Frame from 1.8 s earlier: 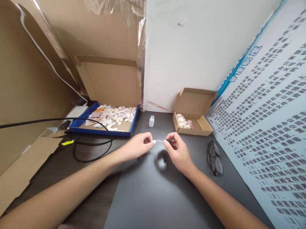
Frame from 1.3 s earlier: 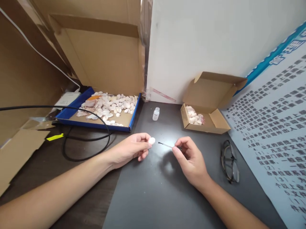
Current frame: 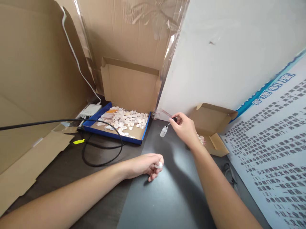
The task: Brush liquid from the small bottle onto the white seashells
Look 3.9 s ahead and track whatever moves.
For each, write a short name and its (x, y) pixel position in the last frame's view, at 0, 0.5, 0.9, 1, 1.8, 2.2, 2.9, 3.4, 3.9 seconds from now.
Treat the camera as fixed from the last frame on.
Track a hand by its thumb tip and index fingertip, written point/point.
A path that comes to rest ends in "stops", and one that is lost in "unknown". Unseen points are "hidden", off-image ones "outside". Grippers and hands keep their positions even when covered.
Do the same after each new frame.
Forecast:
thin applicator brush with black cap: (171, 122) (171, 123) (170, 123) (170, 123) (169, 124) (170, 124) (180, 154) (176, 158) (175, 160)
small white seashell: (159, 165) (161, 167) (161, 168) (160, 168) (160, 169) (162, 165) (162, 156) (164, 160) (162, 162)
left hand: (161, 167)/(158, 167) (161, 170)/(160, 168) (161, 170)/(160, 169) (162, 170)/(160, 168) (162, 171)/(160, 170) (164, 167)/(161, 165) (168, 161)/(162, 159) (171, 164)/(163, 165) (169, 166)/(163, 165)
right hand: (170, 119)/(172, 120) (170, 120)/(171, 121) (170, 120)/(172, 121) (170, 120)/(172, 121) (169, 121)/(171, 122) (170, 121)/(172, 122) (184, 153)/(184, 153) (180, 157)/(182, 157) (181, 159)/(182, 159)

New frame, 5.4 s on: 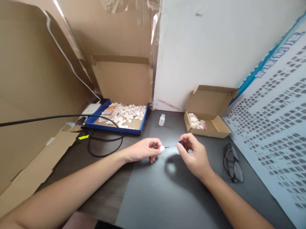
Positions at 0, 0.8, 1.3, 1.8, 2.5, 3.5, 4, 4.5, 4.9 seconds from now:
left hand: (167, 152)/(160, 152) (168, 153)/(161, 152) (166, 153)/(161, 152) (162, 151)/(161, 149) (161, 147)/(160, 148) (161, 146)/(159, 146) stops

